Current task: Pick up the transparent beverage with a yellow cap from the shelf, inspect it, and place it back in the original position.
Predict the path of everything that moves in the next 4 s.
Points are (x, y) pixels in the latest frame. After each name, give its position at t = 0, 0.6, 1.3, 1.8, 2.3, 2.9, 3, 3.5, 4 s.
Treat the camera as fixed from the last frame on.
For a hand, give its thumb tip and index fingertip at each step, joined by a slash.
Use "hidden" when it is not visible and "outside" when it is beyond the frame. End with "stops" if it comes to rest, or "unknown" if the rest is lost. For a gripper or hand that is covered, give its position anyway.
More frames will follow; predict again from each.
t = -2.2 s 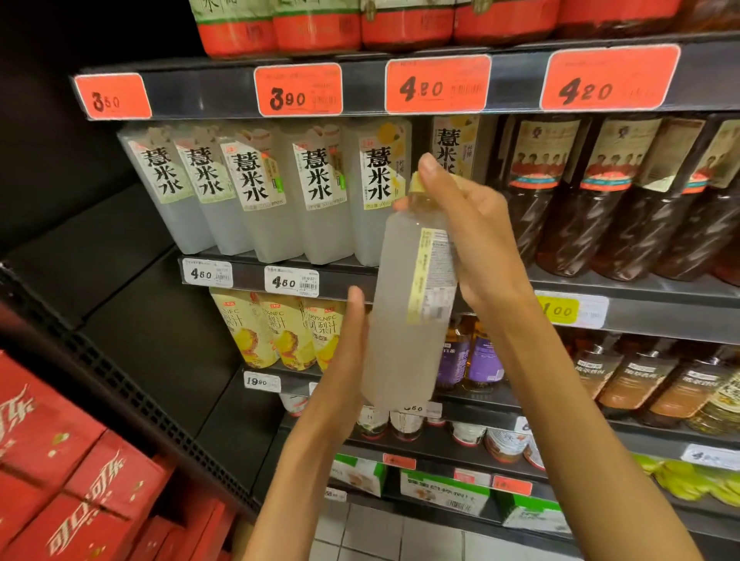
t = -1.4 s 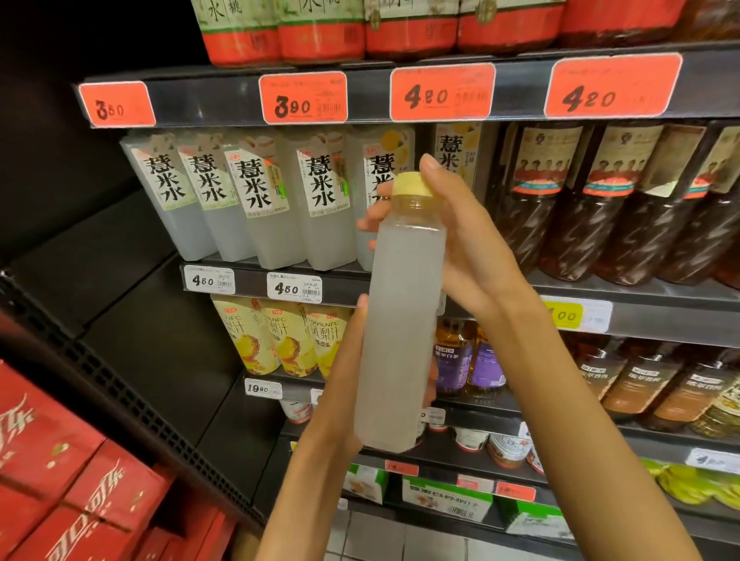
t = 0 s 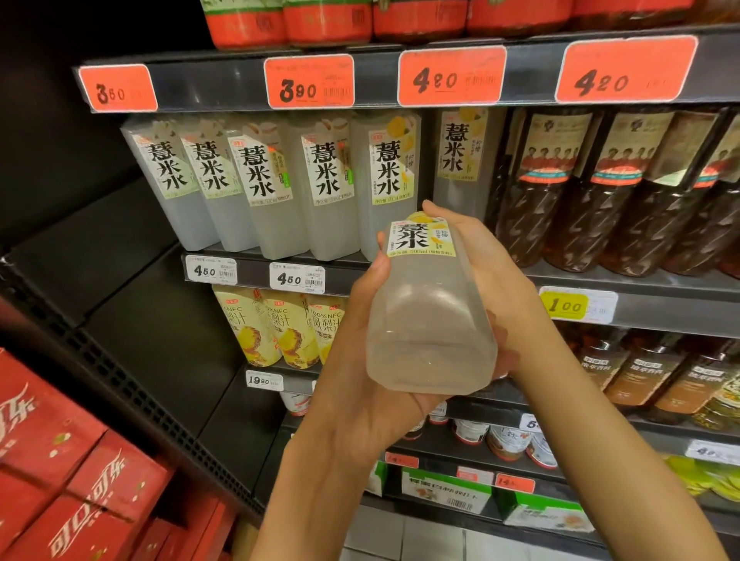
clear drink bottle with yellow cap: (428, 303) (429, 265) (418, 239) (428, 246) (415, 265) (407, 272) (405, 265) (401, 278) (413, 280)
left hand: (400, 260)/(468, 265) (411, 275)/(435, 283) (419, 279)/(396, 248) (423, 282)/(409, 243) (399, 290)/(431, 273) (364, 264)/(407, 267) (370, 260)/(410, 267) (357, 270)/(412, 273) (366, 262)/(423, 261)
right hand: (416, 204)/(390, 223) (455, 125)/(426, 145) (431, 155)/(402, 130) (436, 133)/(403, 156) (409, 144)/(390, 176) (405, 166)/(385, 183) (399, 159)/(381, 174) (403, 155)/(373, 180) (414, 161)/(383, 174)

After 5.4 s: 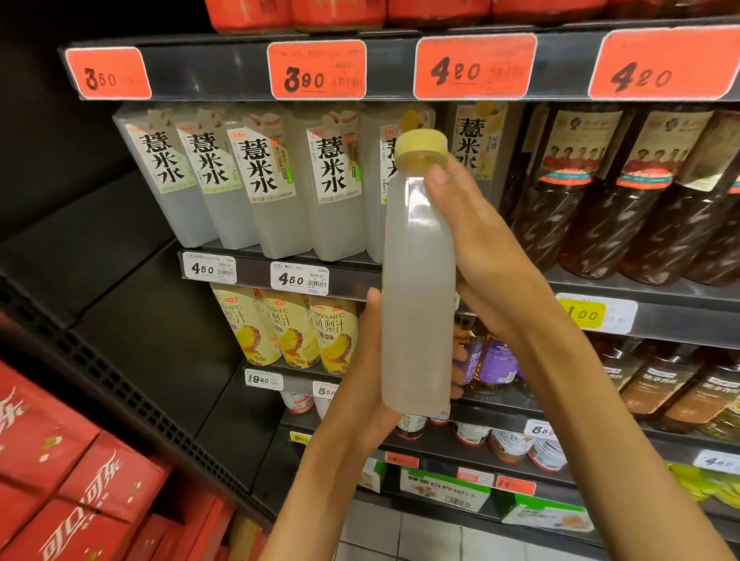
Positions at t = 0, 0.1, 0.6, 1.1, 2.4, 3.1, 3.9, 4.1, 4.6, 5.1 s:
clear drink bottle with yellow cap: (417, 280) (413, 278) (426, 269) (442, 243) (424, 251) (438, 286) (448, 298) (451, 287) (434, 258) (428, 245)
left hand: (381, 296)/(453, 325) (384, 298)/(447, 326) (407, 296)/(429, 281) (444, 297)/(412, 247) (439, 318)/(402, 259) (404, 287)/(445, 292) (420, 288)/(474, 282) (416, 280)/(456, 279) (453, 286)/(427, 248) (455, 304)/(413, 259)
right hand: (424, 172)/(415, 150) (417, 179)/(414, 142) (453, 166)/(408, 195) (492, 138)/(432, 165) (412, 219)/(391, 161) (457, 133)/(416, 155) (440, 215)/(412, 235) (459, 171)/(421, 193) (460, 158)/(425, 171) (439, 160)/(421, 151)

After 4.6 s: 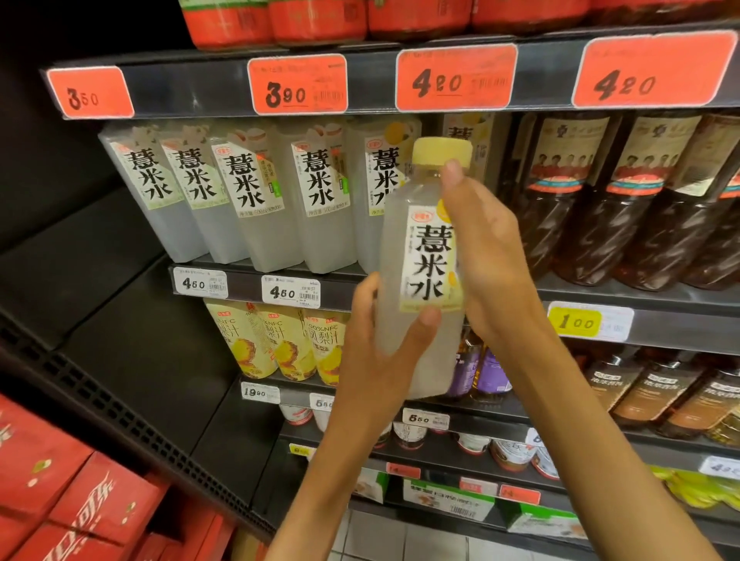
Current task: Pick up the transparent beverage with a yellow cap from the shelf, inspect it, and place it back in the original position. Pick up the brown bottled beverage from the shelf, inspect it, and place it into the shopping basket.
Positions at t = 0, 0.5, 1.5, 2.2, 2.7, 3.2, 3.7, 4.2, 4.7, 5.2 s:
clear drink bottle with yellow cap: (421, 273) (413, 261) (407, 250) (443, 240) (458, 201) (450, 194) stops
left hand: (440, 303)/(415, 261) (442, 321)/(401, 273) (363, 286)/(408, 273) (457, 274)/(434, 251) (472, 233)/(438, 208) (442, 263)/(410, 224) (448, 257)/(414, 221) (443, 264)/(418, 220) (542, 243)/(490, 195) (575, 256)/(526, 218)
right hand: (443, 171)/(411, 183) (419, 176)/(405, 164) (428, 176)/(407, 174) (447, 163)/(456, 158) (472, 130)/(493, 167) (466, 145)/(485, 183) (476, 205)/(469, 198) (494, 224)/(512, 184) (564, 181)/(580, 152) (593, 163)/(609, 124)

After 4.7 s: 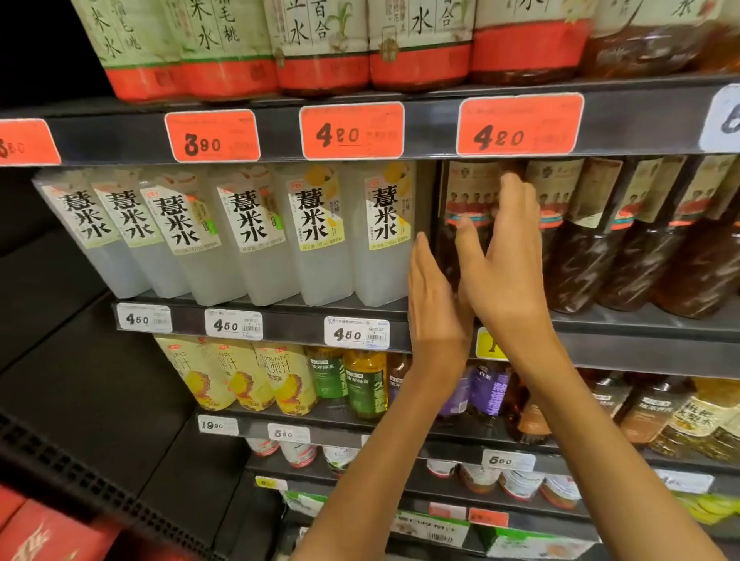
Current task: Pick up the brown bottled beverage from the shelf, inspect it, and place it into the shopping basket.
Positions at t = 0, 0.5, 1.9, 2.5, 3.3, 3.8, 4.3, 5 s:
brown drink bottle with white cap: (466, 229) (464, 239) (469, 350) (469, 355) (469, 359) (466, 360) (460, 349) (475, 348)
left hand: (467, 272)/(417, 227) (488, 286)/(446, 249) (424, 338)/(489, 360) (415, 337)/(485, 356) (471, 365)/(505, 377) unknown
right hand: (470, 217)/(484, 191) (486, 203)/(503, 167) (450, 186)/(435, 217) (442, 189)/(436, 219) (433, 194)/(418, 221) (426, 242)/(404, 271) (432, 210)/(405, 233) (520, 273)/(428, 235)

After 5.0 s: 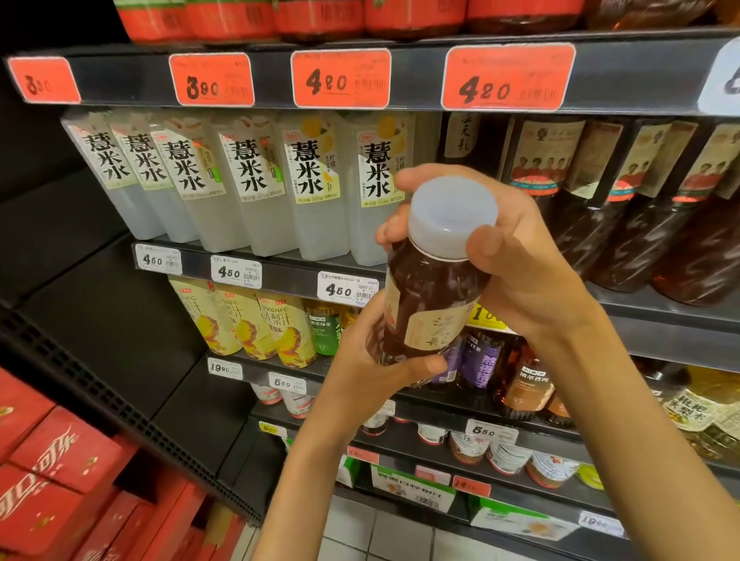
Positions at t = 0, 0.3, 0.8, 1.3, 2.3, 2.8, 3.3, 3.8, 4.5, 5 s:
brown drink bottle with white cap: (428, 295) (434, 303) (431, 298) (422, 296) (426, 291) (434, 303) (436, 304) (433, 301) (430, 315) (453, 294)
left hand: (446, 364)/(429, 302) (438, 351)/(437, 322) (391, 295)/(462, 331) (381, 295)/(444, 306) (386, 291)/(439, 294) (396, 302)/(463, 321) (411, 297)/(481, 337) (427, 300)/(487, 331) (425, 303)/(482, 313) (461, 352)/(460, 325)
right hand: (450, 210)/(386, 178) (474, 165)/(406, 163) (473, 141)/(397, 172) (442, 157)/(400, 175) (423, 156)/(398, 187) (437, 141)/(398, 187) (428, 158)/(398, 181) (433, 160)/(402, 178) (414, 200)/(410, 218) (448, 167)/(429, 172)

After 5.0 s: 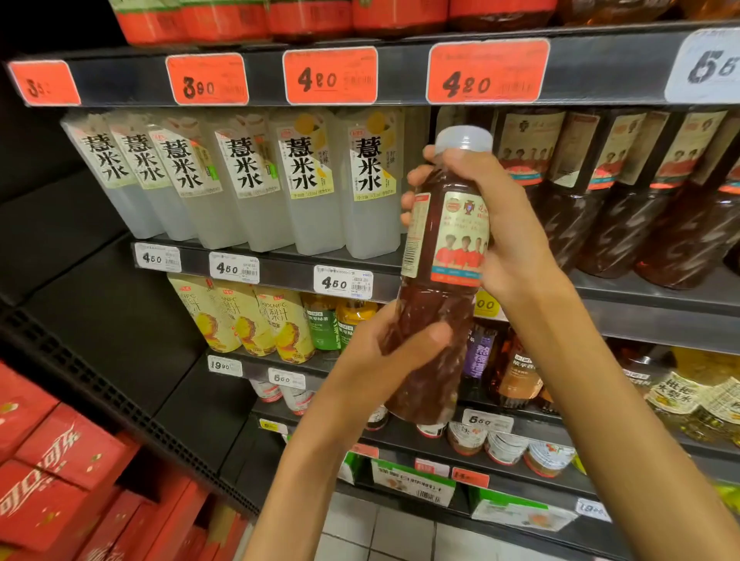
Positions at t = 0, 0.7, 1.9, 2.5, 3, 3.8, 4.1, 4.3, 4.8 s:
brown drink bottle with white cap: (441, 278) (431, 277) (434, 257) (438, 281) (430, 298) (425, 280) (425, 279) (426, 269) (429, 253)
left hand: (448, 331)/(449, 309) (449, 350)/(423, 282) (424, 289)/(440, 280) (401, 283)/(471, 322) (443, 297)/(466, 314) (442, 294)/(442, 294) (456, 323)/(429, 276) (456, 335)/(426, 272) (464, 323)/(421, 273)
right hand: (433, 157)/(416, 163) (421, 238)/(411, 173) (441, 119)/(400, 137) (449, 135)/(391, 157) (412, 188)/(394, 213) (421, 171)/(402, 186) (413, 167)/(406, 170) (410, 171)/(411, 160) (447, 150)/(429, 147)

